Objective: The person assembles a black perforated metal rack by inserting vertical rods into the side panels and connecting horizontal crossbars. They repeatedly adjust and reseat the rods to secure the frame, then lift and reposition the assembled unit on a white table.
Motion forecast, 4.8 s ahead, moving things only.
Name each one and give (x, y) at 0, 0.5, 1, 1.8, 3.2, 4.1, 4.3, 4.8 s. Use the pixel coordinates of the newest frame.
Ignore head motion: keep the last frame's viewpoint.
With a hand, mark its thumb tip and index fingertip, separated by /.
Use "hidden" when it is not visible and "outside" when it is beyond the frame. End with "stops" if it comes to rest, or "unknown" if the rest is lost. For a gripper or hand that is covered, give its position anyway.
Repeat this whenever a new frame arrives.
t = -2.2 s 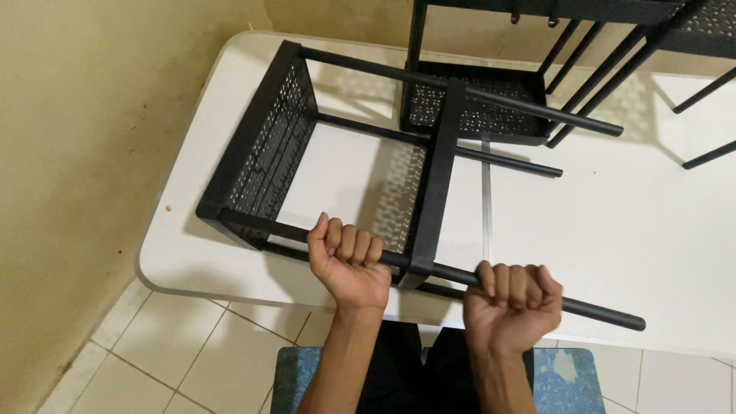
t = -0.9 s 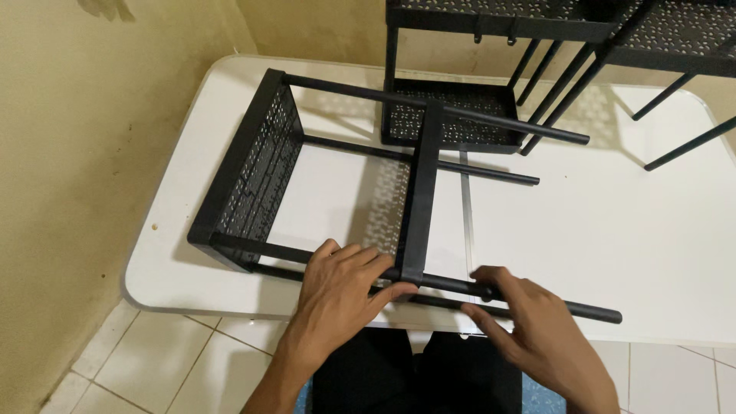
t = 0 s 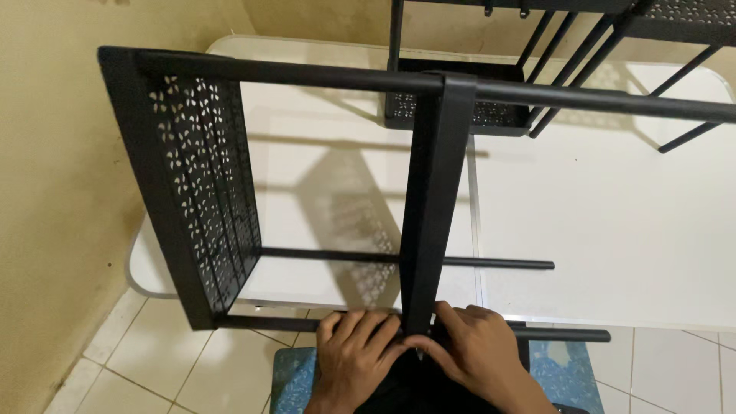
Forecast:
black two-shelf perforated rack with rods: (423, 213) (426, 175) (427, 167) (434, 169) (440, 163) (432, 164) (436, 162) (442, 162)
left hand: (410, 343)/(395, 319) (400, 287)/(388, 272) (374, 275)/(357, 261) (395, 275)/(387, 260) (382, 196)/(389, 183) (391, 207)/(393, 201) (404, 285)/(393, 280) (457, 206)/(433, 189)
right hand: (410, 342)/(435, 316) (436, 286)/(430, 267) (467, 276)/(465, 258) (424, 272)/(418, 255) (452, 216)/(449, 204) (440, 203)/(440, 195) (497, 215)/(492, 211) (501, 212)/(498, 182)

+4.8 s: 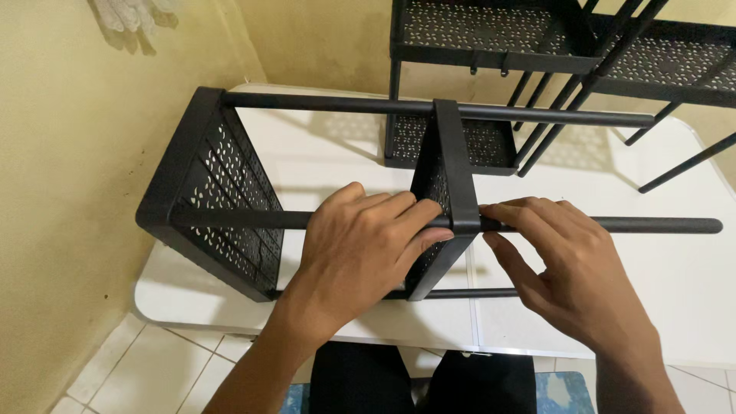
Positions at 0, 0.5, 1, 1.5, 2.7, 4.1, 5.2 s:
left hand: (451, 233)/(429, 219) (448, 242)/(427, 223) (447, 244)/(423, 226) (443, 244)/(422, 226) (428, 201)/(417, 178) (421, 120)/(427, 97) (420, 116)/(419, 109)
right hand: (490, 240)/(487, 212) (490, 245)/(489, 230) (480, 241)/(481, 231) (483, 242)/(487, 228) (498, 212)/(500, 189) (463, 127)/(483, 129) (463, 138)/(478, 126)

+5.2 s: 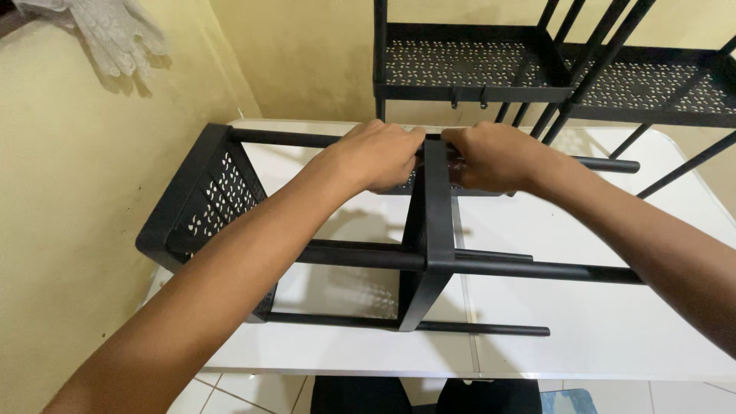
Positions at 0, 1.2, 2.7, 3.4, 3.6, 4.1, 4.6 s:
left hand: (406, 155)/(405, 148) (407, 153)/(408, 147) (419, 172)/(414, 140) (399, 325)/(379, 296) (400, 324)/(384, 294) (390, 273)/(391, 240) (392, 280)/(391, 243)
right hand: (448, 173)/(462, 162) (515, 287)/(506, 207) (641, 187)/(638, 152) (466, 291)/(475, 256) (460, 295)/(476, 256) (480, 266)/(475, 250) (473, 269)/(469, 256)

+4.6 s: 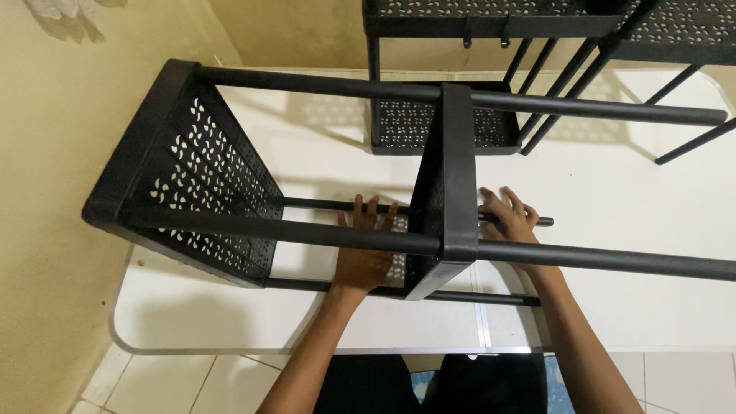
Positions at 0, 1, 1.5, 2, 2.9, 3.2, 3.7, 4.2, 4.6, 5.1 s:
black two-shelf perforated rack with rods: (435, 195) (435, 193) (433, 194) (442, 192) (441, 190) (453, 184) (444, 183) stops
left hand: (394, 243)/(394, 203) (396, 240)/(391, 206) (395, 240)/(387, 207) (392, 243)/(390, 208) (236, 257)/(248, 241) (250, 262)/(262, 257) (220, 276)/(227, 263) (402, 295)/(393, 265) (411, 291)/(407, 276) (408, 290)/(406, 281)
right hand: (481, 231)/(478, 216) (504, 255)/(515, 234) (495, 253)/(506, 223) (453, 280)/(460, 269) (458, 263)/(451, 247) (446, 249)/(447, 234) (435, 252)/(427, 245) (440, 270)/(444, 254) (433, 289)/(434, 276) (432, 289)/(434, 277)

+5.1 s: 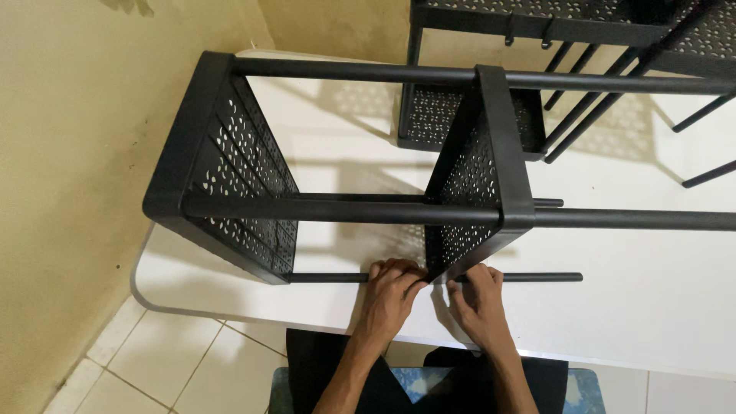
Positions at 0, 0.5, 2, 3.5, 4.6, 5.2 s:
left hand: (425, 284)/(423, 275) (426, 287)/(422, 274) (422, 284)/(421, 268) (428, 289)/(424, 271) (436, 296)/(426, 278) (427, 290)/(425, 280)

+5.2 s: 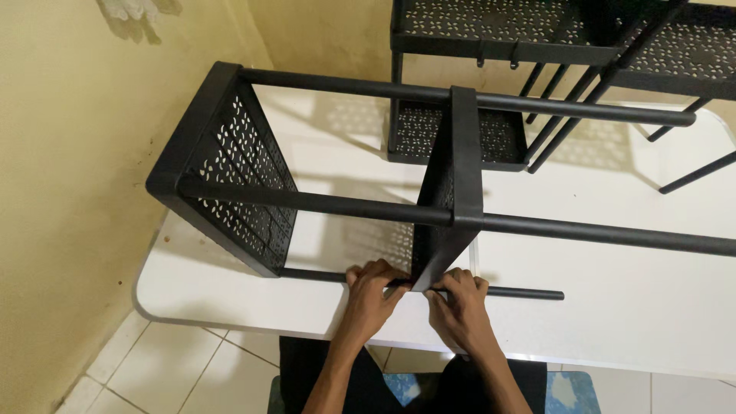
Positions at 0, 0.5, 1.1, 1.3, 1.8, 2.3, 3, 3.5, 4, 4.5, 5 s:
left hand: (410, 290)/(408, 281) (390, 301)/(371, 274) (418, 298)/(410, 278) (416, 296)/(412, 278) (410, 289)/(405, 277) (401, 293)/(407, 273) (405, 289)/(407, 275) (407, 289)/(406, 279) (407, 289)/(403, 283) (429, 305)/(416, 274) (468, 235)/(453, 179)
right hand: (429, 296)/(433, 287) (428, 300)/(433, 285) (429, 296)/(430, 281) (430, 298)/(432, 282) (430, 294)/(438, 292) (428, 292)/(434, 281) (427, 291)/(432, 283) (428, 289)/(433, 278) (426, 290)/(432, 285) (434, 292)/(438, 278) (534, 271)/(559, 248)

